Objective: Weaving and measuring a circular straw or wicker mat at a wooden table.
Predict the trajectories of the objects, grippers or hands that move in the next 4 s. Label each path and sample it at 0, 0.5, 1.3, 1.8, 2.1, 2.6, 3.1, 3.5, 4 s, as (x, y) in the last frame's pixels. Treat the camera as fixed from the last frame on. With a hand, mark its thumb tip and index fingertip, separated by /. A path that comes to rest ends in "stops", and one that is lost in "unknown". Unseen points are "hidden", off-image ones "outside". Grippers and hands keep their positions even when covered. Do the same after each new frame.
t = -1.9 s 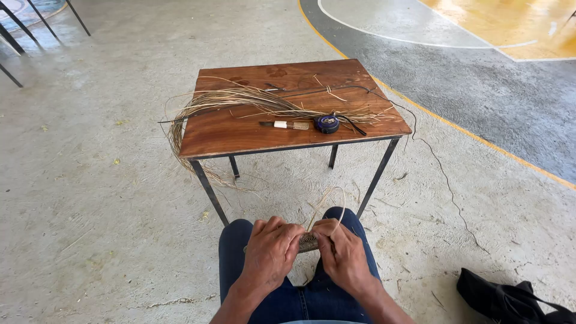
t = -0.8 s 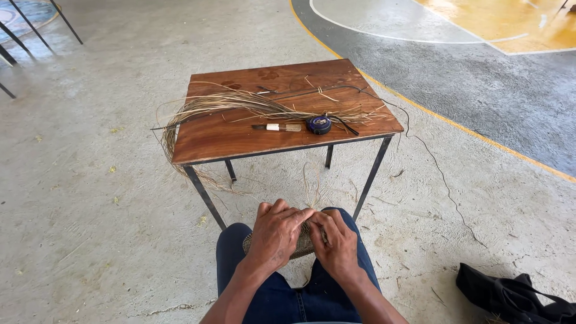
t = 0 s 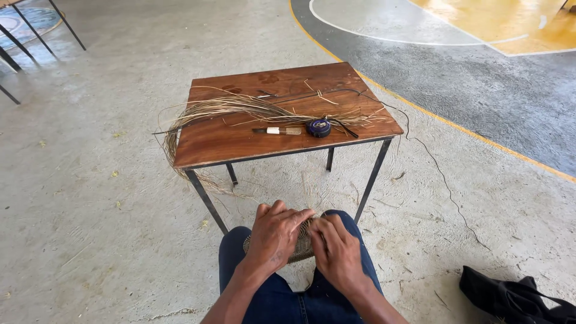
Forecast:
thin straw weaving strand: (314, 215) (313, 221) (346, 246) (351, 242) (344, 236) (337, 227) (339, 225) (335, 200) hidden
left hand: (300, 224)/(313, 210) (301, 227)/(312, 215) (295, 239)/(307, 228) (296, 238)/(302, 223) (299, 242)/(304, 225) (300, 245)/(304, 233) (302, 248)/(305, 236) (306, 242)/(306, 234) (298, 233)/(312, 222)
right hand: (312, 231)/(313, 225) (319, 230)/(314, 228) (324, 222)/(320, 214) (322, 221)/(317, 218) (316, 229)/(314, 223) (315, 230)/(313, 221) (323, 243)/(318, 231) (321, 235)/(321, 230) (319, 220)/(317, 216)

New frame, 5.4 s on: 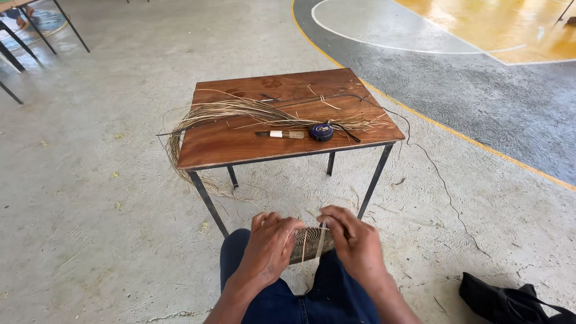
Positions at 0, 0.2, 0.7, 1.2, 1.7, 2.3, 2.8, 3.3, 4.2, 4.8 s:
oval woven wicker mat: (298, 246) (293, 245) (294, 246) (297, 248) (287, 251) (288, 253) (286, 252) (284, 252) (300, 250) (299, 249)
thin straw weaving strand: (321, 242) (338, 236) (335, 239) (335, 249) (337, 240) (335, 239) (337, 239) (339, 239) (339, 235) (335, 227)
left hand: (294, 236)/(303, 227) (291, 235)/(302, 225) (294, 237)/(299, 218) (297, 247)/(300, 229) (281, 252)/(277, 242) (286, 253)/(273, 252) (290, 252)/(276, 262) (287, 264)/(280, 260) (294, 255)/(294, 247) (296, 256)/(292, 247)
right hand: (330, 220)/(325, 211) (322, 217)/(318, 209) (315, 222)/(313, 217) (311, 238)/(309, 238) (304, 249)/(314, 239) (302, 250)/(307, 244) (301, 250)/(309, 245) (299, 253)/(312, 246) (317, 254)/(317, 244) (314, 247)/(315, 244)

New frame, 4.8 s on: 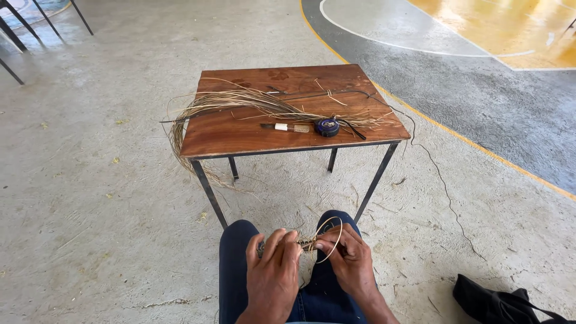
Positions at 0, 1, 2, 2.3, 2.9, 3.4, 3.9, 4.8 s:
thin straw weaving strand: (339, 225) (346, 193) (326, 204) (337, 213) (372, 245) (350, 227) (349, 234) (338, 196)
left hand: (300, 252)/(296, 243) (311, 225)/(317, 216) (307, 224)/(324, 209) (307, 222)/(325, 211) (307, 222)/(317, 199) (309, 227)/(317, 219) stops
right hand: (318, 244)/(319, 241) (327, 228)/(330, 223) (321, 225)/(326, 218) (337, 228)/(333, 227) (431, 247)/(426, 254) (331, 214)/(328, 209) (330, 220)/(328, 218) (329, 214)/(327, 211)

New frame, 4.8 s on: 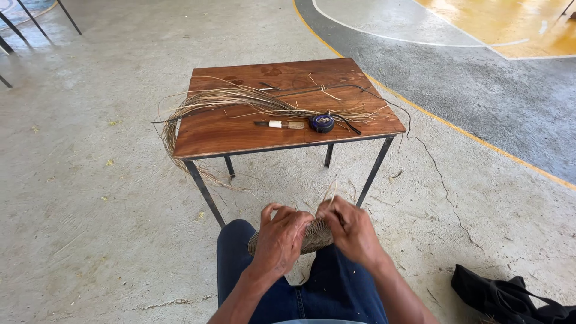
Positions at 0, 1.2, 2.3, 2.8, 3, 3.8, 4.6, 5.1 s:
thin straw weaving strand: (333, 193) (339, 232) (342, 230) (338, 232) (337, 224) (333, 203) (316, 202) (350, 232)
right hand: (325, 211)/(322, 208) (369, 236)/(363, 234) (324, 215)/(322, 212) (318, 221)/(316, 218) (321, 220)/(315, 220) (314, 237)/(318, 220) (320, 219)/(319, 217) (391, 234)/(385, 232)

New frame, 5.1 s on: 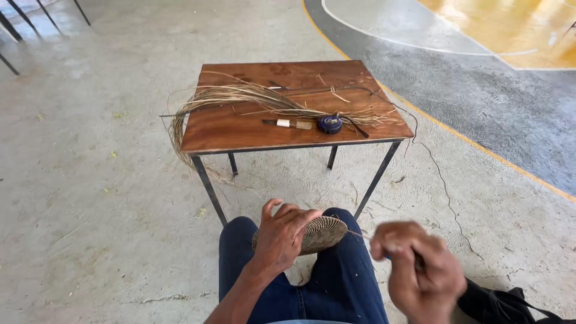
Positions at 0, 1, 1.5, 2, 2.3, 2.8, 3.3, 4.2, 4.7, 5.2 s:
oval woven wicker mat: (301, 236) (300, 242) (303, 243) (305, 241) (305, 242) (304, 237) (304, 239) (301, 230) (303, 242) (319, 240)
thin straw weaving strand: (358, 235) (339, 231) (336, 232) (336, 217) (336, 202) (323, 202) (328, 191) (336, 170) (302, 141) (346, 143)
left hand: (303, 225)/(321, 211) (300, 231)/(311, 218) (309, 235)/(312, 229) (309, 228)/(313, 220) (308, 230)/(315, 222) (306, 224)/(320, 212) (308, 226)/(320, 212) (296, 203)/(305, 186) (298, 183)/(305, 163) (276, 235)/(280, 230)
right hand: (400, 238)/(394, 236) (322, 220)/(321, 216) (321, 225)/(319, 231) (328, 225)/(323, 223) (328, 229)/(328, 225) (325, 213)/(325, 208) (317, 228)/(318, 221) (396, 218)/(394, 210) (336, 249)/(334, 244) (366, 227)/(358, 234)

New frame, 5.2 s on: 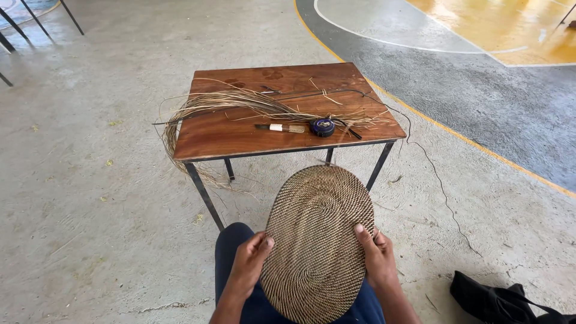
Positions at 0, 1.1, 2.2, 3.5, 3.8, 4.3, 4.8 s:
oval woven wicker mat: (317, 243) (292, 260) (296, 271) (293, 268) (293, 268) (303, 270) (314, 269)
blue tape measure: (322, 127) (314, 127) (332, 280) outside outside (369, 322) (370, 323)
left hand: (272, 239)/(277, 234) (252, 248)/(257, 241) (263, 252)/(256, 245) (269, 286)/(268, 295) (261, 234)/(265, 246) (274, 239)/(272, 240) (283, 232)/(284, 223)
right hand: (362, 229)/(355, 236) (313, 137)/(322, 114) (354, 275)/(326, 273) outside outside/(343, 314) outside/(362, 307) outside/(359, 299)

